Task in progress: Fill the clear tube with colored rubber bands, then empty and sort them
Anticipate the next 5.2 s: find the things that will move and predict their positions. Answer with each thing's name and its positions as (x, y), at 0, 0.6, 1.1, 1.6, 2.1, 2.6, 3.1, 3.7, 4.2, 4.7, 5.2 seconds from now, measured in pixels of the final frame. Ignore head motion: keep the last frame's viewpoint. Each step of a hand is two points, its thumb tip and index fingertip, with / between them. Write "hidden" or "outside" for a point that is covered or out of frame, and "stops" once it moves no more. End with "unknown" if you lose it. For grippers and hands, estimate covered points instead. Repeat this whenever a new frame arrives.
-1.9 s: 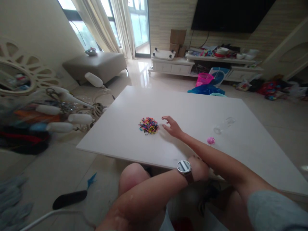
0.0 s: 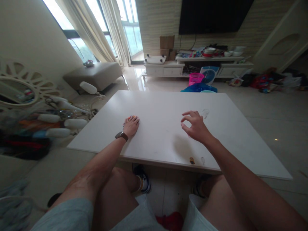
left hand: (139, 123)/(141, 120) (137, 124)/(138, 119) (129, 121)/(131, 119) (130, 122)/(132, 121) (130, 120)/(131, 119) (130, 120)/(130, 118) (131, 119)/(130, 118) (131, 119)/(132, 117) (130, 120)/(132, 119) (131, 119)/(132, 119) (135, 123)/(138, 122)
right hand: (182, 124)/(181, 124) (182, 125)/(182, 125) (181, 126)/(180, 127) (180, 127)/(179, 128) (180, 128)/(179, 128) (179, 128)/(179, 129) (179, 129)/(178, 129) (178, 130)/(178, 130) (177, 131)/(177, 132) stops

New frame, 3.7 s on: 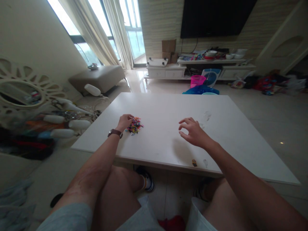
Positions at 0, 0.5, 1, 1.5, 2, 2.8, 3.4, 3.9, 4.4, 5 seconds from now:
left hand: (133, 120)/(135, 119) (132, 121)/(134, 120) (133, 121)/(134, 120) (137, 124)/(140, 123) (140, 127)/(142, 128) (140, 126)/(141, 125) (143, 124)/(144, 125) stops
right hand: (180, 132)/(180, 132) (179, 133)/(179, 134) (179, 134)/(178, 134) (178, 134)/(178, 135) (178, 135)/(177, 135) (177, 136)/(177, 136) (174, 143)/(172, 142) (175, 144)/(172, 143) stops

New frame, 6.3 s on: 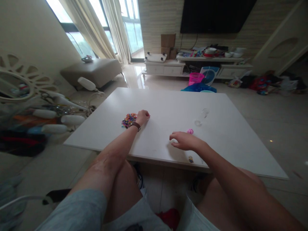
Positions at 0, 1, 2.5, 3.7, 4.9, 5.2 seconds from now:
light blue rubber band: hidden hidden hidden hidden (136, 117) (146, 128)
left hand: (149, 117)/(149, 116) (149, 118)/(151, 116) (150, 122)/(151, 120) (137, 115)/(138, 115) (134, 119)/(135, 118) (145, 129)/(145, 129)

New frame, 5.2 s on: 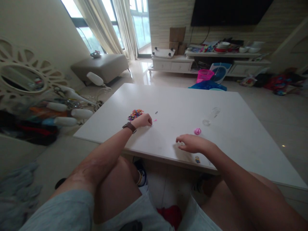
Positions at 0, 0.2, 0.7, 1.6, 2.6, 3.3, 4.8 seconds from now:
left hand: (150, 126)/(151, 126) (152, 128)/(152, 129) (150, 128)/(151, 130) (139, 115)/(138, 116) (135, 117)/(134, 118) (136, 115)/(135, 115) (140, 116)/(140, 117)

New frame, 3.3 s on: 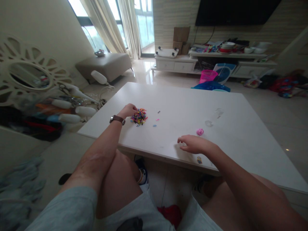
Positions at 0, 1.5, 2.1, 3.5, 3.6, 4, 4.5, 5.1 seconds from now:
red rubber band: hidden hidden (143, 110) (161, 124) (160, 124) (169, 112) stops
yellow rubber band: hidden hidden hidden hidden hidden (158, 120) (166, 116) (167, 121)
left hand: (138, 113)/(137, 114) (142, 115)/(142, 116) (142, 112)/(142, 112) (161, 126)/(160, 126) (159, 126)/(159, 126) (157, 121)/(156, 121) (160, 124)/(161, 120) (156, 128)/(158, 125)
right hand: (181, 148)/(178, 145) (181, 148)/(178, 144) (181, 147)/(178, 144) (160, 124)/(161, 125) (160, 125)/(160, 126) (170, 113)/(170, 114) (167, 116)/(166, 117) (168, 120)/(167, 121)

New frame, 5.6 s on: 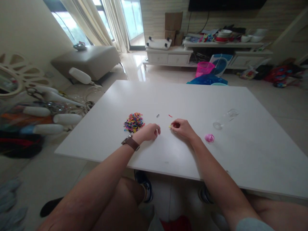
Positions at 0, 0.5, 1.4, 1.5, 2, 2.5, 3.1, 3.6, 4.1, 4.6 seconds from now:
light blue rubber band: (155, 138) (155, 138) (155, 138) (156, 140) (156, 144) stops
left hand: (153, 136)/(160, 137) (153, 128)/(154, 127) (152, 138)/(152, 137) (152, 144)/(153, 140) (154, 147)/(153, 144) (153, 128)/(155, 129) (152, 129)/(155, 131) (137, 120)/(137, 120) (137, 123)/(138, 122) (134, 118)/(134, 119)

